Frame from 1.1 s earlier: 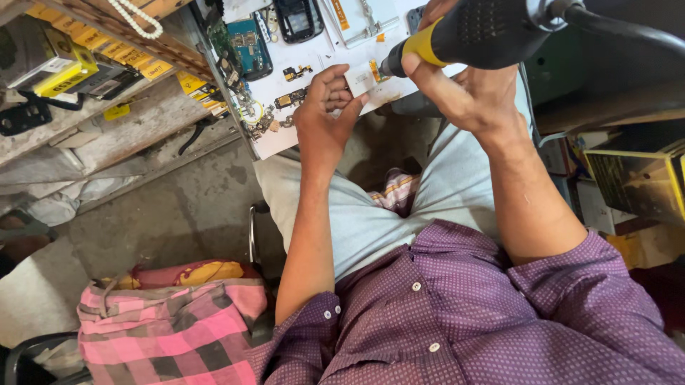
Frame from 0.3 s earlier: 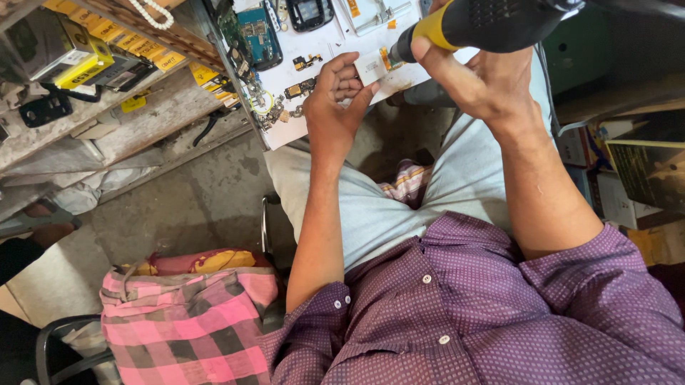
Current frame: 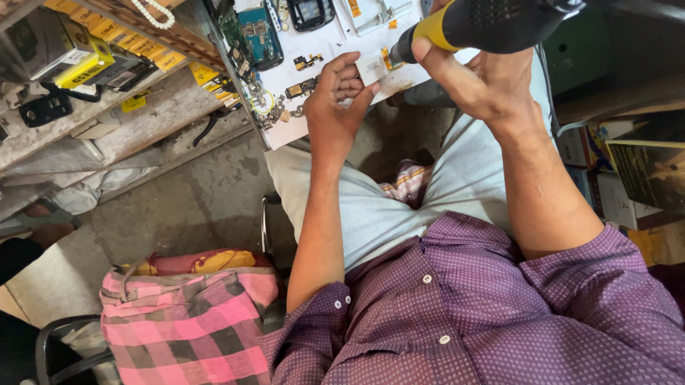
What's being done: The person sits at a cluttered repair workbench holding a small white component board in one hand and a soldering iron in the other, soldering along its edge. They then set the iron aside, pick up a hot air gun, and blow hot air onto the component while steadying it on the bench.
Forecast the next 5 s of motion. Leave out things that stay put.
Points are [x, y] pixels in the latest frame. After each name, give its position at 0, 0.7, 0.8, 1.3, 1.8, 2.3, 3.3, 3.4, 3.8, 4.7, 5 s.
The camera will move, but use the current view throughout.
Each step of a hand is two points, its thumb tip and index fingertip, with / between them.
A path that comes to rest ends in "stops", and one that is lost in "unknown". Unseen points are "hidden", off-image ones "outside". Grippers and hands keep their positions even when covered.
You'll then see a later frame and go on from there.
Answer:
black and yellow soldering iron: [478, 21] [477, 20] [477, 20] [478, 20] [482, 12] stops
right hand: [425, 47]/[436, 29] [426, 45]/[437, 26] [425, 45]/[436, 26] [424, 45]/[438, 22] [420, 42]/[441, 13] [418, 43]/[449, 9] [415, 43]/[439, 19] [415, 42]/[439, 19] [415, 41]/[442, 11] [415, 41]/[446, 10] [415, 43]/[448, 12]

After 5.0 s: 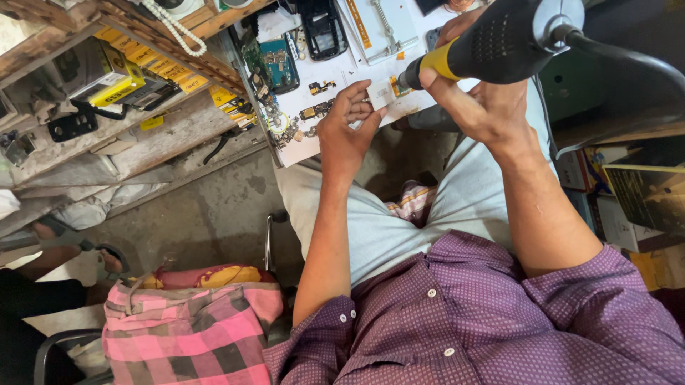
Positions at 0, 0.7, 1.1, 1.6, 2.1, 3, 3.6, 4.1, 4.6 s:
black and yellow soldering iron: [487, 48] [488, 50] [490, 51] [493, 53] [494, 56] [501, 57] [505, 62] [503, 59] [498, 57]
right hand: [424, 73]/[453, 48] [424, 74]/[453, 48] [425, 75]/[455, 49] [428, 78]/[455, 56] [429, 79]/[456, 55] [432, 81]/[459, 51] [436, 81]/[463, 57] [433, 80]/[454, 62] [428, 80]/[451, 60]

